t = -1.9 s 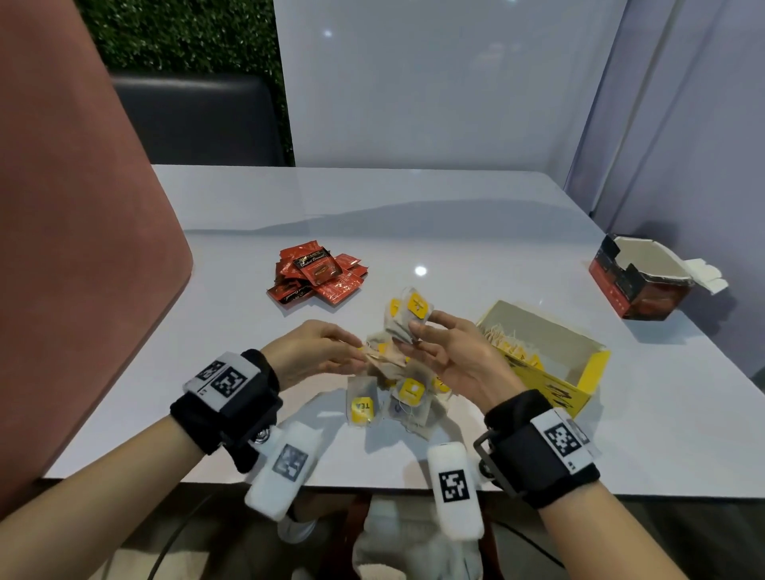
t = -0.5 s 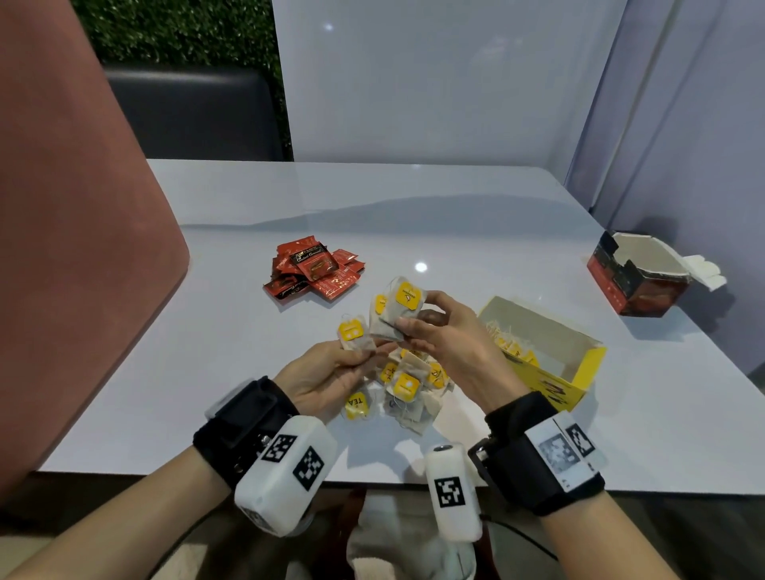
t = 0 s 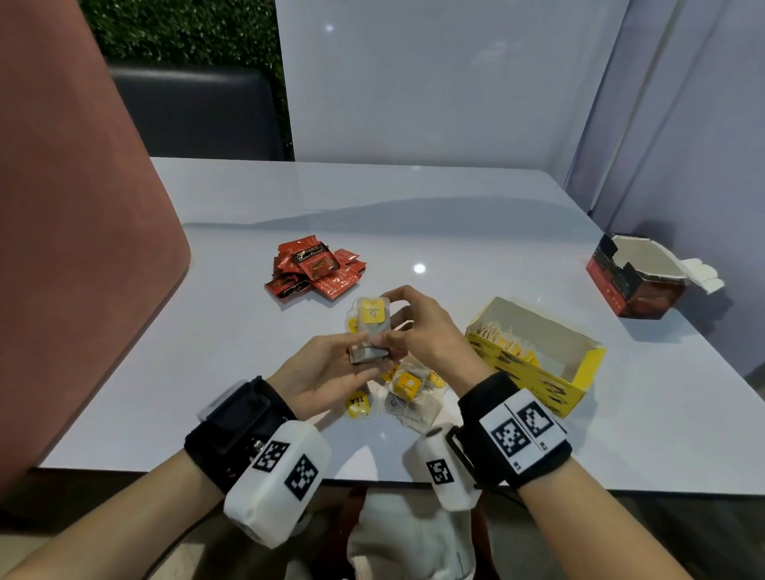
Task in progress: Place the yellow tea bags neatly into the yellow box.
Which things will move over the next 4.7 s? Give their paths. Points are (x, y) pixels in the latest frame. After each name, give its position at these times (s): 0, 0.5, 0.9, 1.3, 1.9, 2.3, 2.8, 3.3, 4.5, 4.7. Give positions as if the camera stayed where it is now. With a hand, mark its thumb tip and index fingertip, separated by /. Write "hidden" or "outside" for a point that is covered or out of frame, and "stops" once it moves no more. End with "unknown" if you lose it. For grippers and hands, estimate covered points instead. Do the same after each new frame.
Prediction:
yellow cardboard tea box: (537, 354) (537, 354) (537, 354) (537, 354) (537, 354) (537, 354) (537, 354) (537, 354) (530, 365) (530, 368)
stack of yellow-tagged tea bags: (371, 329) (363, 335) (346, 340) (295, 346) (331, 357) (344, 362) (351, 353) (441, 314) (499, 333) (503, 325)
tea bag with yellow tag: (359, 403) (359, 403) (359, 403) (356, 402) (352, 315) (349, 346) hidden hidden hidden hidden
left hand: (372, 336)/(396, 333) (346, 317)/(388, 329) (351, 335)/(369, 339) (302, 340)/(318, 345) (306, 314)/(360, 341) (346, 329)/(373, 343) (359, 359)/(380, 359) (441, 329)/(400, 251) (484, 365)/(506, 346) (484, 359)/(507, 343)
right hand: (371, 337)/(377, 301) (362, 328)/(372, 308) (367, 324)/(363, 307) (342, 369)/(322, 364) (362, 317)/(374, 303) (344, 352)/(356, 328) (354, 355)/(360, 315) (437, 326)/(422, 299) (496, 331)/(476, 311) (512, 313)/(494, 297)

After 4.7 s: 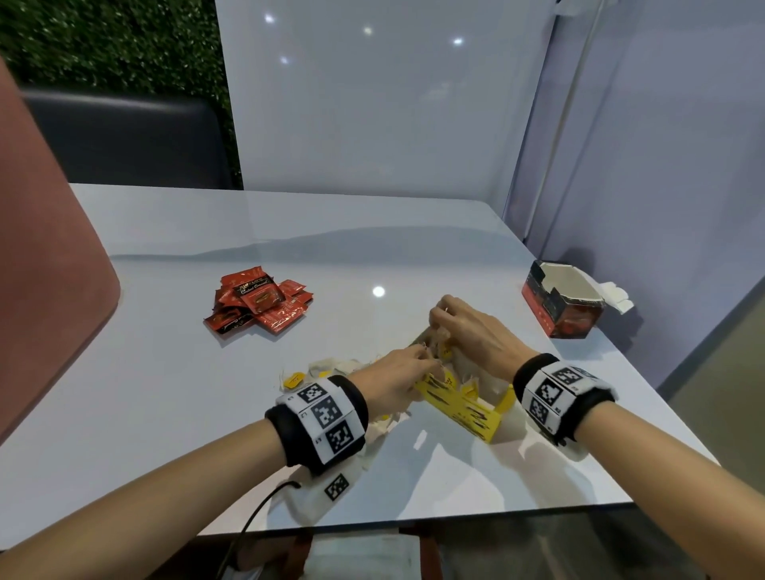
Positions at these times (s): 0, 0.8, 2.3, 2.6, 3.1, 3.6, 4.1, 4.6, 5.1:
yellow cardboard tea box: (464, 396) (447, 383) (432, 406) stops
stack of yellow-tagged tea bags: hidden hidden (292, 351) (301, 373) (319, 381) (295, 385) (298, 395) (315, 395) (315, 390)
tea bag with yellow tag: hidden hidden (369, 344) (342, 383) (322, 375) hidden hidden hidden hidden
left hand: (425, 388)/(447, 371) (298, 374)/(314, 357) (300, 343)/(299, 332) (309, 364)/(302, 372) (318, 352)/(327, 383) (301, 384)/(312, 383) (297, 403)/(315, 396) (320, 407)/(339, 403) (314, 407)/(339, 392)
right hand: (451, 340)/(435, 325) (485, 387)/(456, 406) (372, 348)/(373, 340) (341, 375)/(335, 373) (316, 369)/(330, 354) (366, 409)/(356, 398) (367, 406)/(352, 404) (317, 392)/(312, 372) (334, 412)/(317, 412)

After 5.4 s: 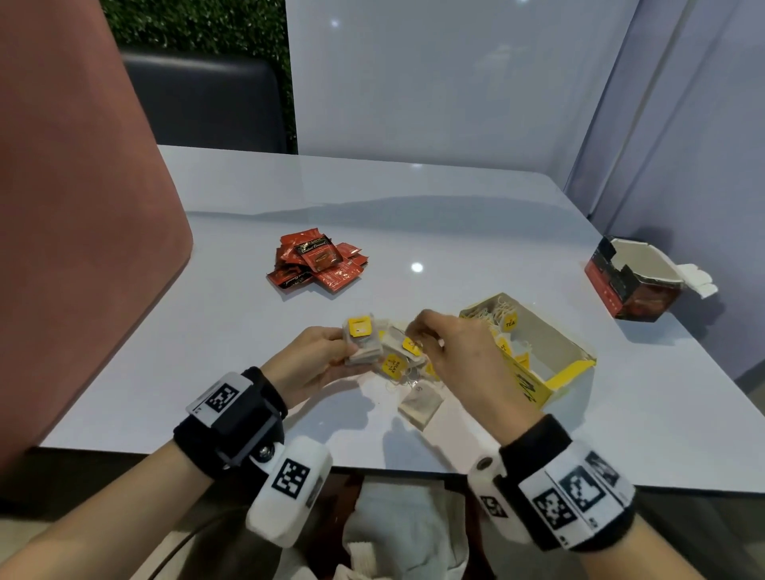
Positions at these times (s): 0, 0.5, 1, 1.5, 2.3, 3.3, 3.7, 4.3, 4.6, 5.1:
stack of yellow-tagged tea bags: (362, 338) (362, 353) (386, 367) (383, 360) (467, 336) (516, 337) (518, 339) (520, 339) hidden hidden
tea bag with yellow tag: (420, 404) (419, 398) (391, 356) (384, 354) hidden hidden hidden hidden hidden hidden
left hand: (359, 346)/(377, 341) (357, 364)/(376, 356) (379, 383)/(400, 371) (379, 359)/(407, 358) (454, 329)/(430, 249) (517, 402)/(535, 376) (519, 405)/(535, 379) (478, 344)/(500, 331) (397, 309)/(415, 300) (404, 292)/(409, 296)
right hand: (422, 332)/(406, 332) (427, 380)/(426, 387) (396, 367)/(402, 375) (395, 357)/(404, 374) (462, 349)/(447, 317) (530, 366)/(505, 316) (534, 349)/(520, 323) (540, 353)/(534, 316) (488, 308)/(489, 303) (413, 348)/(412, 318)

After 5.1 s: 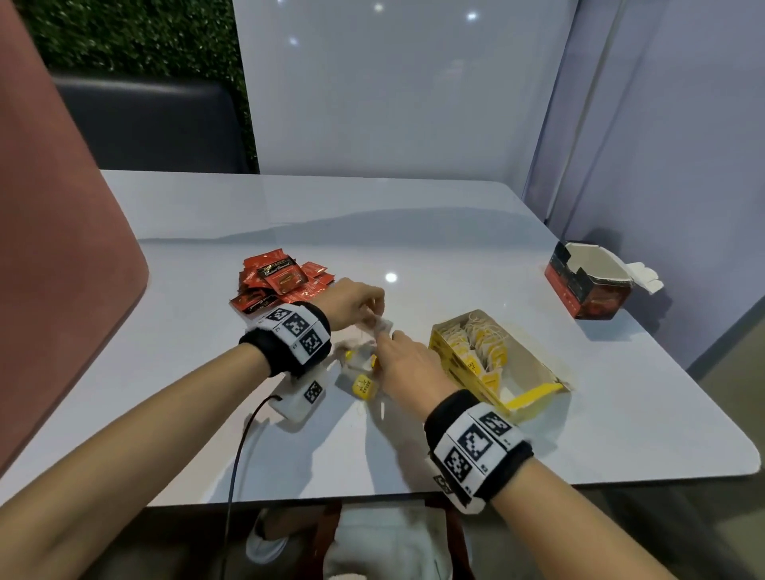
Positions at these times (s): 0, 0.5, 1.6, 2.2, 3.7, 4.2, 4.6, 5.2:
stack of yellow-tagged tea bags: (375, 325) (327, 339) (342, 363) (327, 357) (335, 359) (327, 365) (317, 361) (328, 364)
tea bag with yellow tag: hidden hidden hidden hidden hidden (411, 351) (405, 355) (402, 338)
left hand: (371, 310)/(376, 313) (305, 337)/(317, 341) (348, 384)/(298, 333) (330, 364)/(349, 356) (344, 354)/(362, 355) (336, 359)/(355, 359) (325, 352)/(339, 360) (334, 371)/(354, 358)
right hand: (383, 366)/(380, 335) (388, 345)/(386, 341) (342, 346)/(347, 327) (337, 331)/(343, 325) (347, 346)/(355, 348) (339, 358)/(343, 365) (412, 372)/(410, 362) (398, 302)/(399, 301)

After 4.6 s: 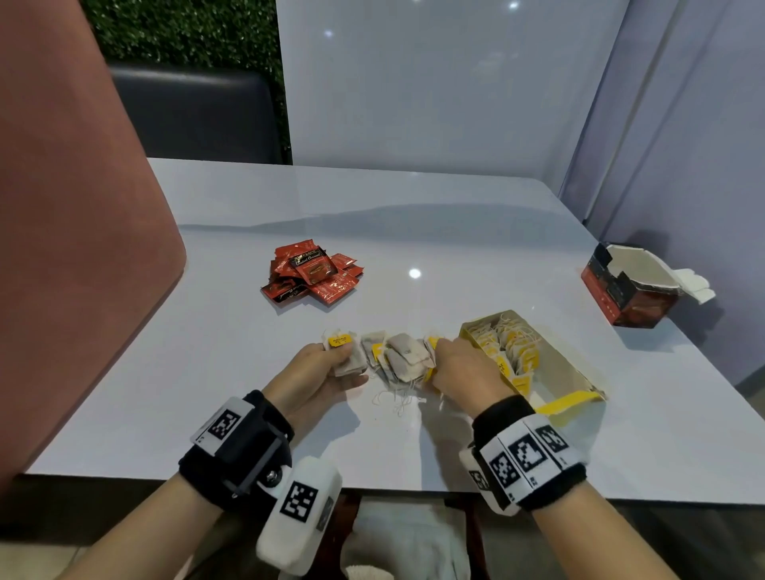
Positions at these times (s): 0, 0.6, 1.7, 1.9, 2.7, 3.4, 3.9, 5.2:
stack of yellow-tagged tea bags: (345, 353) (356, 356) (378, 358) (368, 361) (378, 368) (377, 373) (376, 372) (377, 351)
tea bag with yellow tag: (433, 352) (434, 334) (384, 348) (379, 350) hidden hidden hidden hidden
left hand: (353, 344)/(367, 353) (362, 364)/(382, 352) (378, 352)/(392, 350) (376, 352)/(390, 351) (381, 352)/(399, 359) (364, 315)/(410, 358) (362, 325)/(410, 351) (379, 377)/(405, 374)
right hand: (439, 370)/(437, 359) (430, 298)/(431, 297) (378, 343)/(388, 332) (381, 357)/(380, 343) (394, 365)/(386, 351) (380, 359)/(366, 348) (379, 351)/(372, 347) (389, 372)/(384, 362)

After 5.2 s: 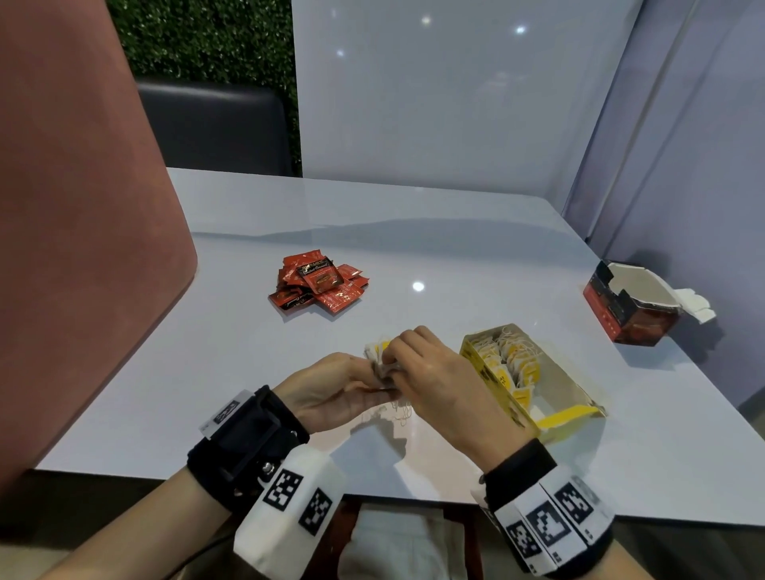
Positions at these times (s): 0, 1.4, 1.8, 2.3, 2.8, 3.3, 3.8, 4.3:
yellow cardboard tea box: (528, 381) (536, 391) (522, 388) (517, 387) (515, 387) (510, 384) (517, 381) (517, 381)
stack of yellow-tagged tea bags: (381, 360) (558, 370) (532, 384) (526, 391) stops
left hand: (382, 385)/(408, 383) (507, 402)/(537, 409) (490, 410)/(522, 410) (487, 409)/(513, 415) (483, 408)/(513, 413) (483, 409)/(516, 410) (389, 317)/(416, 313) (373, 335)/(381, 329)
right hand: (392, 380)/(388, 370) (566, 367)/(537, 345) (539, 383)/(516, 373) (531, 398)/(517, 403) (543, 412)/(522, 415) (542, 408)/(533, 413) (560, 364)/(531, 367) (388, 345)/(395, 341)

